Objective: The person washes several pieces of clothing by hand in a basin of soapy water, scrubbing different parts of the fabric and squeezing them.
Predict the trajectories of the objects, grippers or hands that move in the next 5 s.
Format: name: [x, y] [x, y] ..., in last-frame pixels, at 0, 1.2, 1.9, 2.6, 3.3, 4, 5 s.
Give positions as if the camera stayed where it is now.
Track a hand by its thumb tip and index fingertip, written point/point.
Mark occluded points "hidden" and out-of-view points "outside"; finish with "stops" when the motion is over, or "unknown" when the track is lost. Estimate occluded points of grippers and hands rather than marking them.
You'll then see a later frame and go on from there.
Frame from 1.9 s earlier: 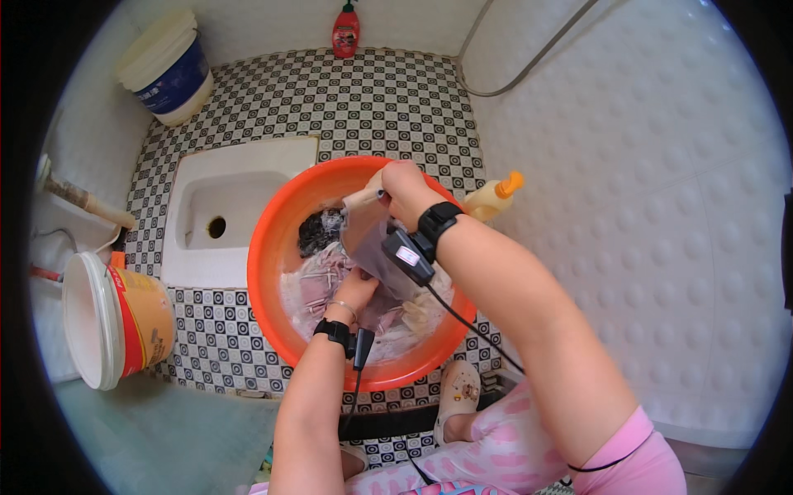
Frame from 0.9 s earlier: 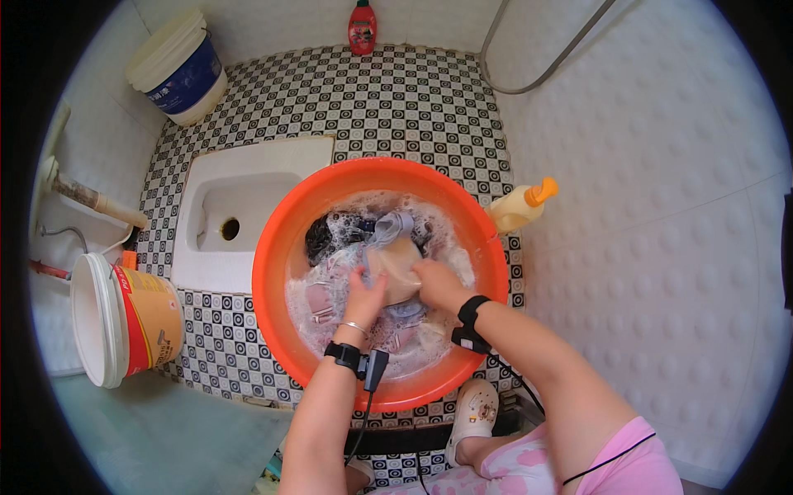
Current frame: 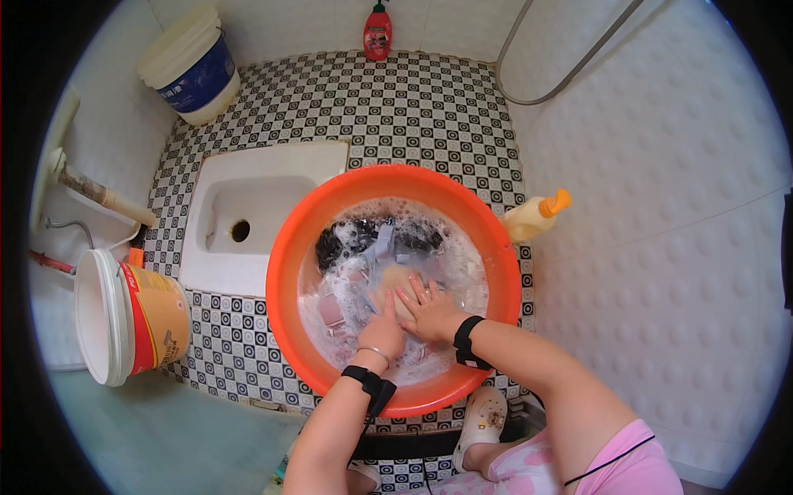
light blue bra with beige pads: [396, 275] [382, 284] [406, 296] [416, 269] [405, 279] [379, 278] [405, 274]
left hand: [399, 321]/[387, 286] [372, 278]/[378, 281] [395, 301]/[390, 279] [384, 263]/[382, 252] [400, 320]/[405, 284] [372, 259]/[390, 256] [386, 286]/[384, 292]
right hand: [405, 318]/[399, 284] [403, 296]/[405, 285] [416, 293]/[414, 253] [453, 243]/[441, 235] [437, 319]/[410, 283] [401, 290]/[384, 275] [421, 263]/[421, 257]

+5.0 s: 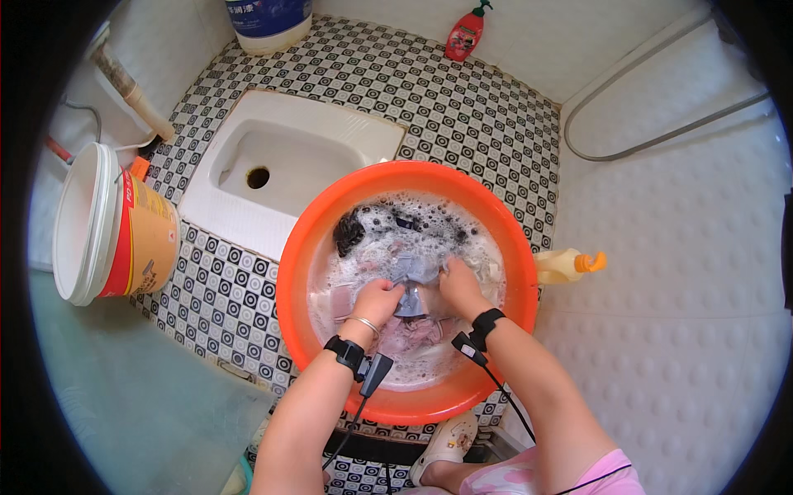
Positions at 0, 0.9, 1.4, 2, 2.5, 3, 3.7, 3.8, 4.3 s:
light blue bra with beige pads: [418, 280] [422, 283] [411, 289] [391, 279] [397, 296] [403, 288] [410, 294] [415, 295] [431, 289]
left hand: [397, 286]/[392, 291] [399, 289]/[392, 279] [383, 317]/[383, 301] [393, 273]/[397, 270] [371, 297]/[359, 287] [371, 280]/[363, 257] [452, 352]/[448, 339] [453, 352]/[454, 332] [453, 310]/[460, 302]
right hand: [436, 273]/[436, 266] [462, 251]/[467, 255] [421, 307]/[425, 275] [402, 308]/[393, 300] [433, 296]/[431, 269] [449, 275]/[444, 269] [442, 314]/[443, 304] [448, 319]/[444, 306] [478, 312]/[468, 300]

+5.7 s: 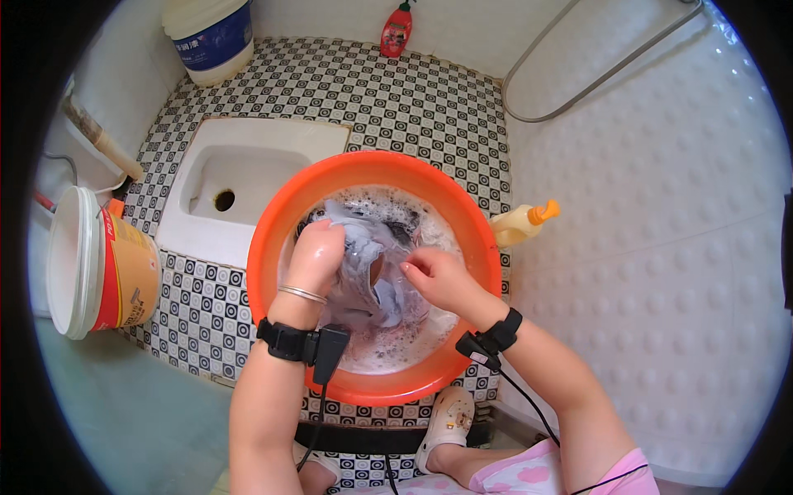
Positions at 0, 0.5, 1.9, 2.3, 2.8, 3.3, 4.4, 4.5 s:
light blue bra with beige pads: [364, 267] [377, 260] [385, 282] [367, 278] [383, 272] [382, 226] [389, 231] [389, 231]
pink checked garment: [399, 309] [399, 309] [399, 309] [399, 309] [399, 309] [383, 305] stops
left hand: [341, 225]/[355, 223] [348, 210]/[357, 234] [388, 311]/[384, 278] [351, 271]/[320, 257] [350, 273]/[320, 272] [351, 299]/[334, 296] [365, 313]/[367, 308] [359, 314]/[361, 308]
right hand: [402, 272]/[406, 260] [401, 256]/[400, 255] [389, 294]/[383, 266] [383, 285]/[398, 256] [414, 233]/[410, 221] [428, 224]/[431, 210] [454, 279]/[449, 272] [457, 274]/[453, 264]

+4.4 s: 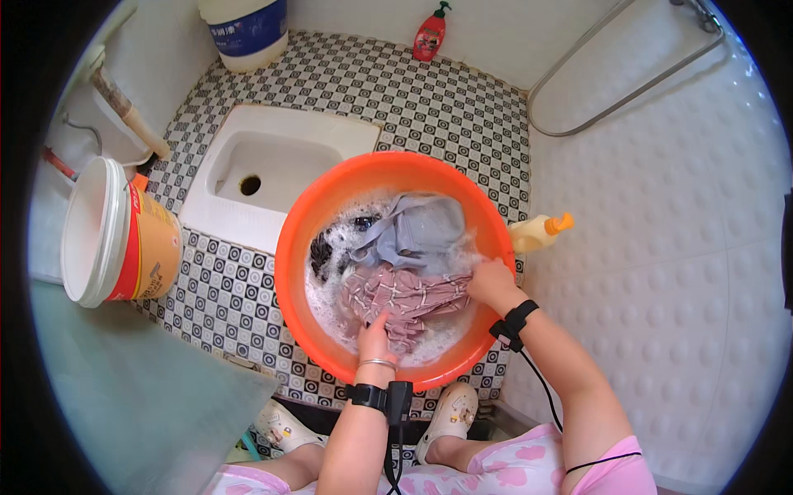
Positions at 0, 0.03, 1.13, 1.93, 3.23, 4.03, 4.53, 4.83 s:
pink checked garment: [404, 298] [405, 299] [427, 278] [427, 278] [396, 300] [394, 308] [418, 295] [438, 286]
left hand: [382, 306]/[384, 301] [376, 306]/[378, 301] [451, 287]/[438, 269] [477, 284]/[479, 278] [350, 279]/[362, 271] [352, 290]/[344, 281] [401, 305]/[400, 292] [398, 290]/[406, 278]
right hand: [468, 280]/[464, 273] [472, 275]/[468, 265] [508, 276]/[492, 236] [506, 295]/[499, 260] [459, 346]/[461, 332] [422, 307]/[428, 303] [474, 295]/[475, 287] [477, 313]/[482, 301]

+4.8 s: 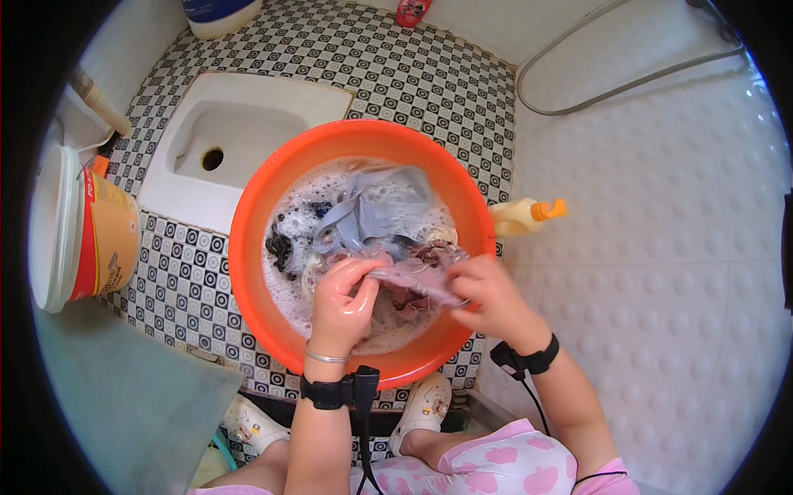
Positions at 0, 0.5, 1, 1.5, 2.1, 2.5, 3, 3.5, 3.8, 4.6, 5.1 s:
pink checked garment: [415, 280] [374, 298] [381, 293] [414, 286] [424, 271] [446, 281] [444, 270] [417, 274] [416, 277] [407, 279] [410, 284]
left hand: [368, 279]/[377, 265] [372, 337]/[359, 342] [359, 289]/[361, 295] [363, 276]/[365, 282] [425, 269]/[429, 251] [461, 279]/[470, 262] [438, 255]/[451, 247] [383, 255]/[436, 254] [383, 258]/[437, 259] [397, 271]/[413, 273] [401, 272]/[419, 283]
right hand: [456, 305]/[462, 292] [427, 331]/[425, 321] [446, 310]/[440, 297] [487, 278]/[483, 268] [540, 219]/[524, 215] [557, 198]/[544, 202] [547, 204]/[527, 206] [407, 306]/[412, 253] [413, 290]/[414, 240] [400, 299]/[408, 302] [406, 293]/[413, 297]

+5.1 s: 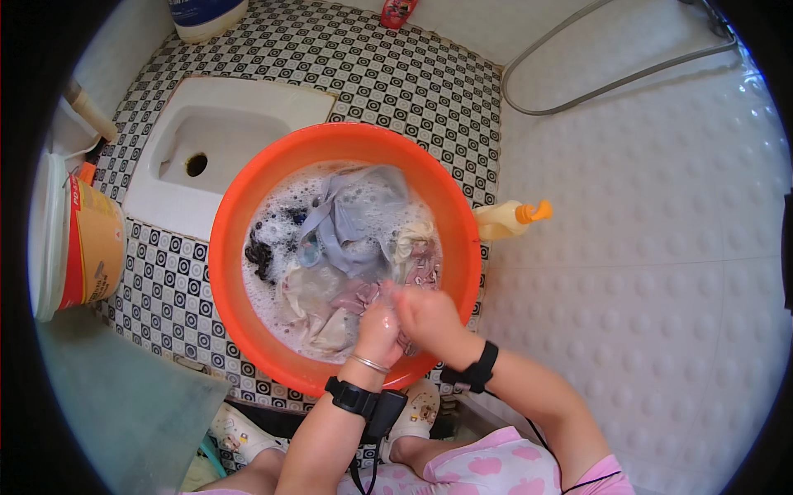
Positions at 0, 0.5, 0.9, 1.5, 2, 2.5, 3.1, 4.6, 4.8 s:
pink checked garment: [394, 292] [395, 291] [403, 298] [402, 304] [408, 284] [413, 306] [395, 301] [397, 300] [403, 308]
left hand: [385, 280]/[403, 290] [354, 266]/[366, 262] [386, 279]/[407, 278] [393, 273]/[410, 285] [393, 269]/[403, 267] [407, 279]/[419, 277] [350, 269]/[369, 269] [366, 273]/[377, 270] [378, 270]/[397, 275]
right hand: [390, 301]/[397, 305] [438, 278]/[434, 260] [392, 296]/[400, 294] [407, 282]/[415, 286] [389, 310]/[400, 305] [410, 279]/[419, 284] [437, 288]/[426, 275] [396, 312]/[390, 295] [397, 289]/[401, 291]

